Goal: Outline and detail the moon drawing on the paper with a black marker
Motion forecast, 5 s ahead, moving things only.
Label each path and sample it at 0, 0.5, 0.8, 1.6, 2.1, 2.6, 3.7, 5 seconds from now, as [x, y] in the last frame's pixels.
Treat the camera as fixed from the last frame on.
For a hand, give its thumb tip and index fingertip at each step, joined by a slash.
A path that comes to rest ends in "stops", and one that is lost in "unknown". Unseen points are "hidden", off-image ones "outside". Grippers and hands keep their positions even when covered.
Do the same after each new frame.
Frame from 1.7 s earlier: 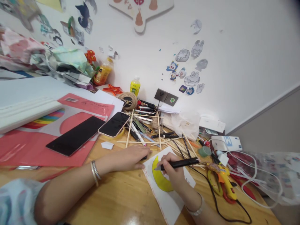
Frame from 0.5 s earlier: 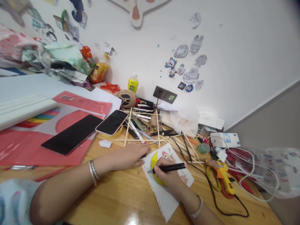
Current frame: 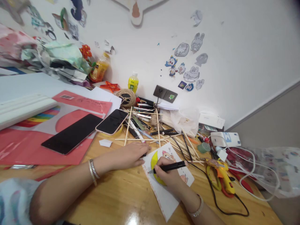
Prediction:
black marker: [169, 167] [170, 167] [170, 168] [172, 173] [172, 172] [172, 171] [178, 179] [175, 180]
right hand: [156, 166]/[159, 173] [156, 167]/[160, 174] [156, 167]/[159, 175] [157, 170]/[160, 178] [157, 171]/[160, 178] [158, 171]/[161, 178] [161, 173]/[162, 183] [160, 176]/[162, 184]

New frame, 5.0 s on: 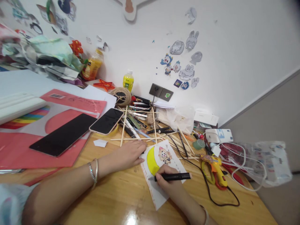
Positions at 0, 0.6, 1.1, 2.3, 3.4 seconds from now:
right hand: [156, 174]/[159, 182] [157, 175]/[159, 181] [157, 175]/[160, 181] [158, 177]/[161, 187] [158, 179]/[161, 189]

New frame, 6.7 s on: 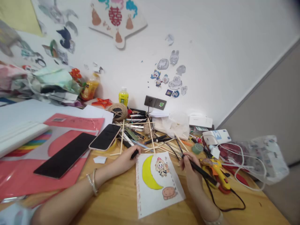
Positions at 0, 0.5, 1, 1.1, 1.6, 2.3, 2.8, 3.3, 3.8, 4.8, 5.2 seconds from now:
black marker: hidden hidden hidden [175, 168] [175, 168] [182, 167] [180, 166] [172, 167] [153, 164] [153, 168] [152, 168]
paper with yellow moon drawing: [157, 182] [157, 181] [156, 180] [156, 181] [154, 186] [157, 187] [160, 193] [157, 196] stops
black marker cap: [135, 154] [132, 151] [132, 150] [131, 151] [134, 157] [132, 154] [136, 165] [134, 163] [131, 163] stops
left hand: [138, 158]/[140, 156] [139, 157]/[137, 153] [137, 158]/[136, 153] [137, 158]/[136, 153] [134, 166]/[138, 161] [137, 163]/[137, 160] [136, 170]/[138, 170] [133, 170]/[136, 169] [133, 170]/[134, 169] stops

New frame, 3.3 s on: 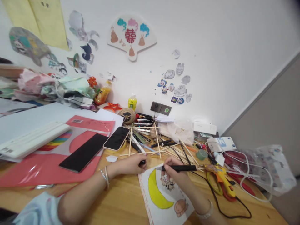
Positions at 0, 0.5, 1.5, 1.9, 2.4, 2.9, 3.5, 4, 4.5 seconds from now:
black marker: [178, 168] [160, 166] [160, 169] [159, 169] [158, 172] [159, 172] [160, 171] [160, 171] [163, 171]
right hand: [164, 165]/[165, 168] [150, 166]/[153, 171] [148, 168]/[152, 172] [148, 169]/[151, 173] [147, 170]/[151, 176] [148, 170]/[151, 176] [149, 170]/[152, 176] [149, 171]/[153, 176] [151, 172]/[154, 176]

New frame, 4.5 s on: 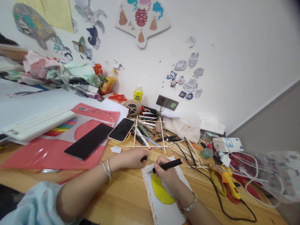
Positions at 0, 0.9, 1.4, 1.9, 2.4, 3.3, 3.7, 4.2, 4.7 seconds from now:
black marker: [166, 166] [169, 169] [171, 171] [168, 174] [168, 174] [168, 174] [169, 174] [169, 177] [168, 188]

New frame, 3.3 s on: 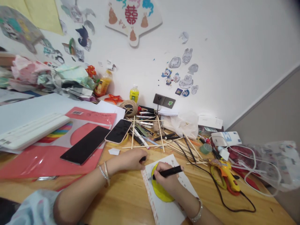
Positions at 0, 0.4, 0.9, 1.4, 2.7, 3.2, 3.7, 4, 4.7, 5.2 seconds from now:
black marker: [167, 173] [168, 172] [169, 176] [168, 187] [169, 171] [169, 171] [169, 175] stops
left hand: [142, 168]/[142, 164] [143, 168]/[141, 164] [143, 168]/[142, 164] [143, 168]/[142, 165] [149, 168]/[144, 168] [147, 168]/[147, 163] stops
right hand: [155, 172]/[156, 178] [156, 171]/[158, 178] [156, 174]/[158, 181] [155, 183]/[158, 188] [156, 170]/[159, 176] [155, 169]/[158, 176] [155, 174]/[157, 180] [155, 174]/[156, 180] [154, 175]/[157, 180] [155, 175]/[158, 181]

